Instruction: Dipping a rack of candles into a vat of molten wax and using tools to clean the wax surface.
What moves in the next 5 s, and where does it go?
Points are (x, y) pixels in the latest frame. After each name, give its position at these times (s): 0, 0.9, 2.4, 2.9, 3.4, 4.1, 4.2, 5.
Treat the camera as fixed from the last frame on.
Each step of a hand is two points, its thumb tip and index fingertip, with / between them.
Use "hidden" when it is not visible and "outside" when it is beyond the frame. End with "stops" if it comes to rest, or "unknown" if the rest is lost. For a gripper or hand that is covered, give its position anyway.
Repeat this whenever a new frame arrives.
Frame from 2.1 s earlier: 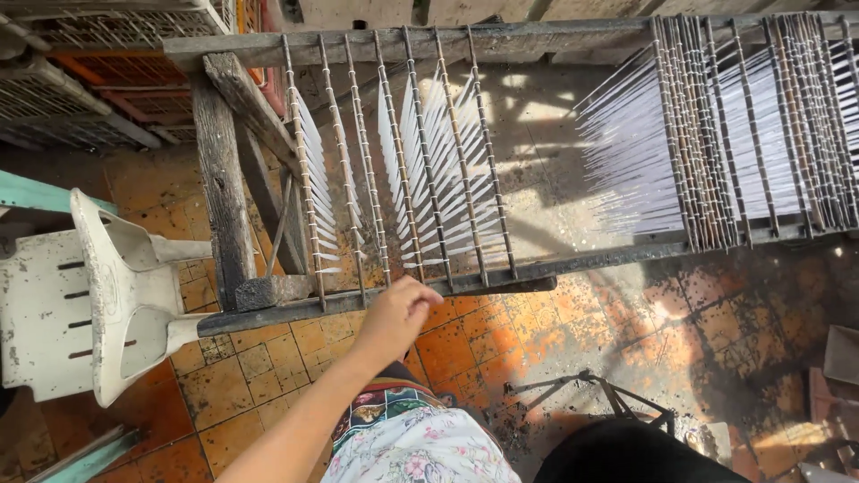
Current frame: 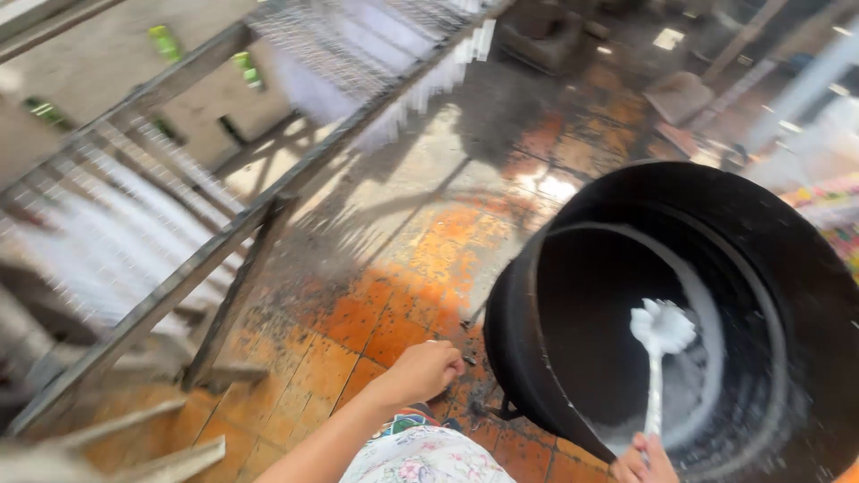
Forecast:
metal pasta spoon: hidden (647, 377) outside outside outside outside outside (677, 379)
red-handled scraper: hidden hidden hidden outside outside outside outside (728, 394)
left hand: (451, 366)/(456, 376) (578, 452)/(630, 448) outside outside outside outside outside (665, 390)/(655, 379)

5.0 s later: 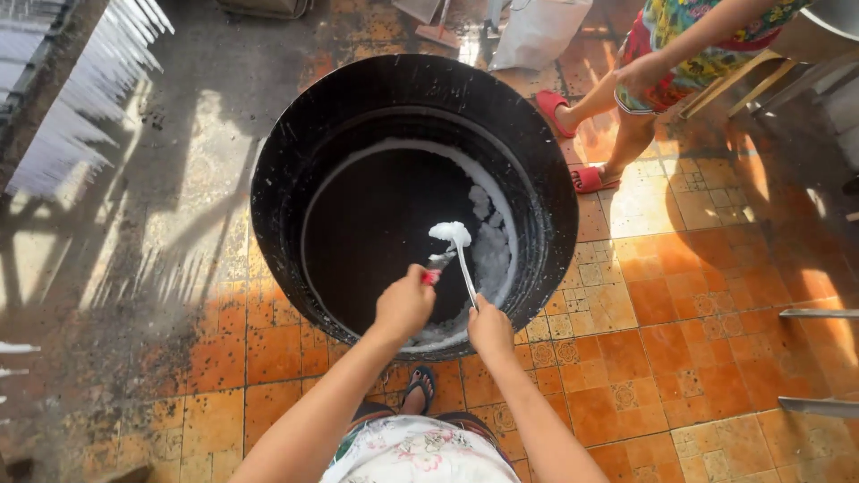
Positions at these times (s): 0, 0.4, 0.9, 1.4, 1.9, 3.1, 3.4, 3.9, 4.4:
metal pasta spoon: (463, 263) (441, 277) (438, 291) (448, 278) (447, 271) (511, 255) (507, 247) (512, 244) (486, 235)
red-handled scraper: (432, 274) (414, 257) (422, 255) (416, 255) (402, 248) (337, 232) (335, 220) stops
left hand: (429, 286)/(425, 280) (423, 270)/(420, 270) (428, 272)/(426, 269) (423, 269)/(416, 271) (409, 262)/(401, 266) (356, 275)/(350, 263) (352, 273)/(345, 251) (348, 274)/(341, 252) (351, 263)/(347, 245)
right hand: (471, 312)/(477, 299) (457, 334)/(456, 309) (459, 332)/(449, 314) (459, 325)/(454, 307) (459, 318)/(456, 301) (533, 280)/(529, 267) (521, 277)/(524, 267) (532, 276)/(529, 258) (496, 254)/(484, 262)

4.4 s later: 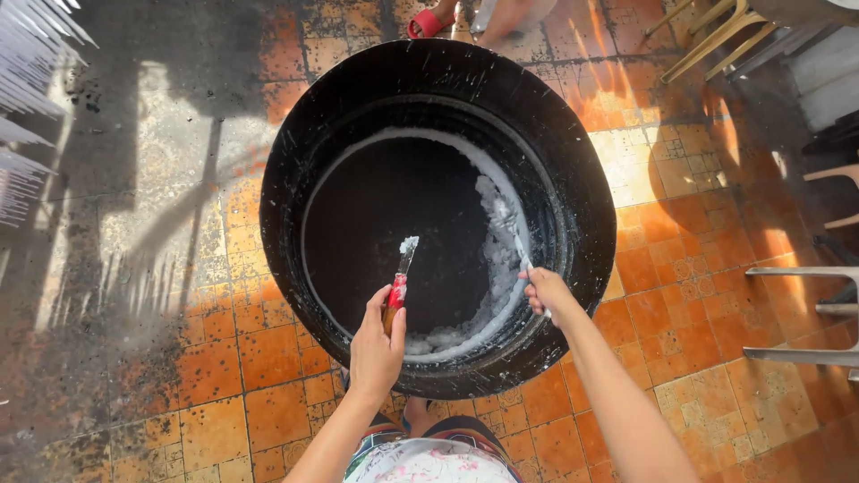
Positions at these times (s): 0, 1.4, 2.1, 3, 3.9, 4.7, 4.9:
metal pasta spoon: (519, 248) (499, 267) (494, 270) (477, 273) (496, 263) (498, 273) (502, 275)
red-handled scraper: (400, 284) (491, 303) (466, 301) (484, 320) (451, 289) (444, 272) (448, 256)
left hand: (401, 313)/(389, 288) (488, 316)/(484, 310) (461, 319)/(458, 309) (480, 343)/(476, 319) (449, 310)/(444, 292) (445, 291)/(433, 267) (453, 280)/(440, 254)
right hand: (532, 270)/(518, 277) (523, 318)/(515, 338) (524, 316)/(532, 329) (506, 328)/(519, 329) (522, 324)/(531, 330) (522, 329)/(533, 345) (524, 331)/(533, 349)

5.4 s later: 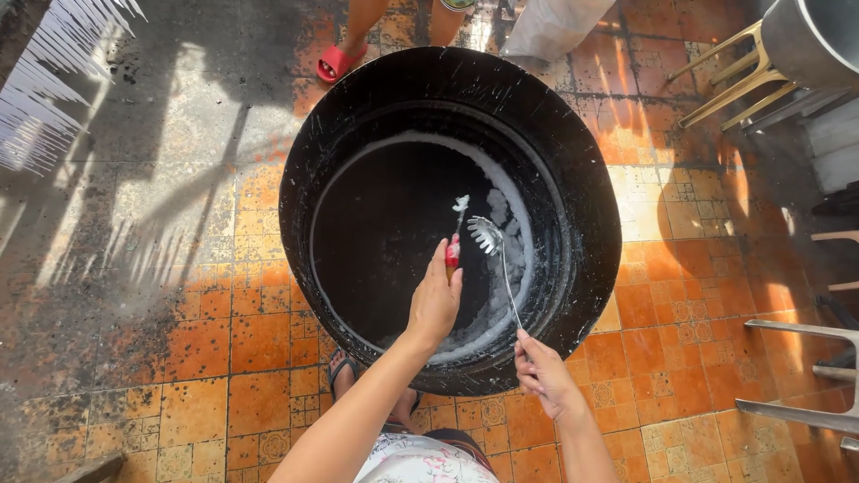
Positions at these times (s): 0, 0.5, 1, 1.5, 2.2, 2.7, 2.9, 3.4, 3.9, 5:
metal pasta spoon: (506, 279) (517, 290) (517, 269) (509, 271) (511, 259) (532, 259) (522, 283) (500, 287) (544, 264) (460, 234)
red-handled scraper: (454, 247) (410, 278) (350, 382) (349, 382) (389, 306) (425, 237) (417, 285) (530, 334) (545, 328) (474, 318)
left hand: (459, 272)/(444, 243) (405, 300)/(407, 292) (343, 392)/(352, 378) (327, 434)/(357, 371) (367, 390)/(358, 387) (420, 255)/(428, 248) (422, 297)/(407, 283) (500, 374)/(499, 353) (367, 299)/(344, 308) (472, 285)/(472, 313)
right hand: (520, 332)/(517, 353) (521, 324)/(516, 339) (505, 324)/(507, 344) (499, 328)/(501, 346) (496, 327)/(497, 345) (514, 325)/(504, 317) (519, 324)/(523, 309) (517, 333)/(488, 320) (526, 327)/(510, 334) (471, 313)/(446, 333)

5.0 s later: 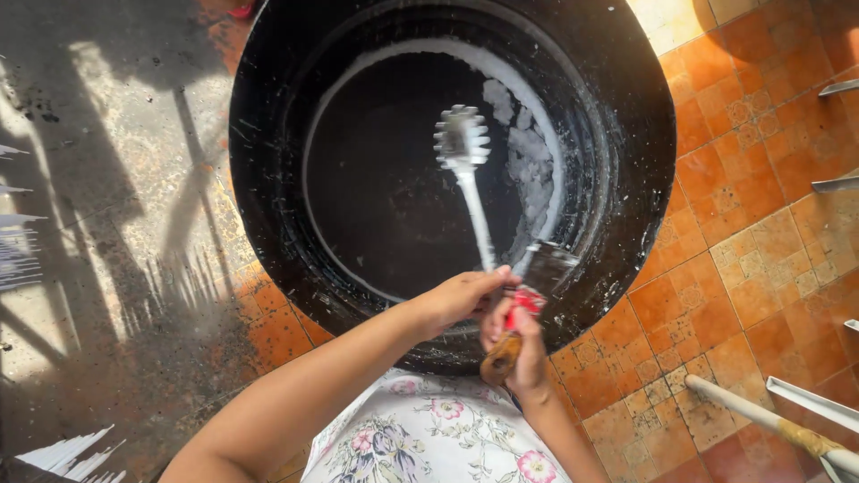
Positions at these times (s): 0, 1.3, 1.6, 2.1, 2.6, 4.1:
metal pasta spoon: (474, 208) hidden (462, 303) (400, 285) (412, 266) (351, 210)
red-handled scraper: (525, 306) (627, 269) (626, 272) (628, 272) (632, 272) (654, 285)
left hand: (509, 269)/(519, 286) (425, 301)/(421, 304) (434, 308)/(429, 310) (372, 306)/(369, 303) (378, 283)/(375, 283) (328, 242)/(323, 243)
right hand: (520, 305)/(499, 330) (602, 269)/(603, 268) (605, 271)/(605, 269) (604, 272)/(603, 272) (609, 276)/(603, 274) (626, 285)/(602, 286)

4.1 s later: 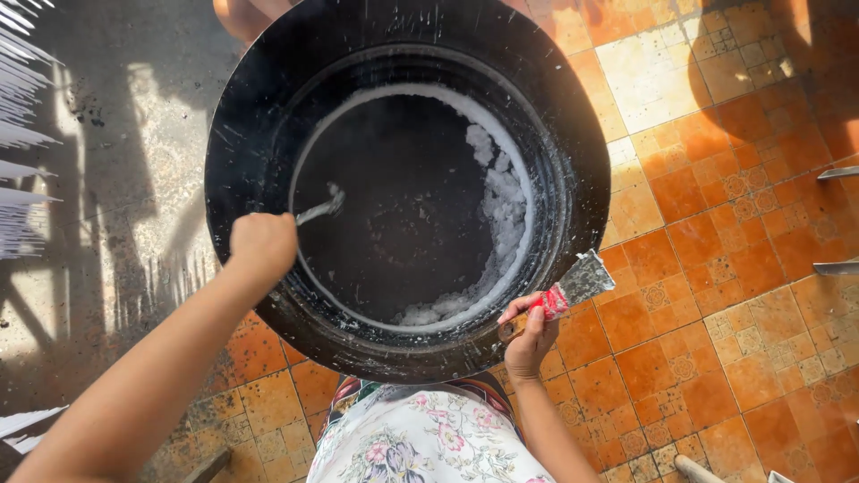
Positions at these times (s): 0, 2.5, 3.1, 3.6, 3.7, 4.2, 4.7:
metal pasta spoon: (310, 213) hidden hidden (509, 479) (511, 482) (338, 360) (333, 304)
red-handled scraper: (554, 301) outside outside outside outside hidden hidden
right hand: (541, 305)/(524, 306) outside outside outside unknown

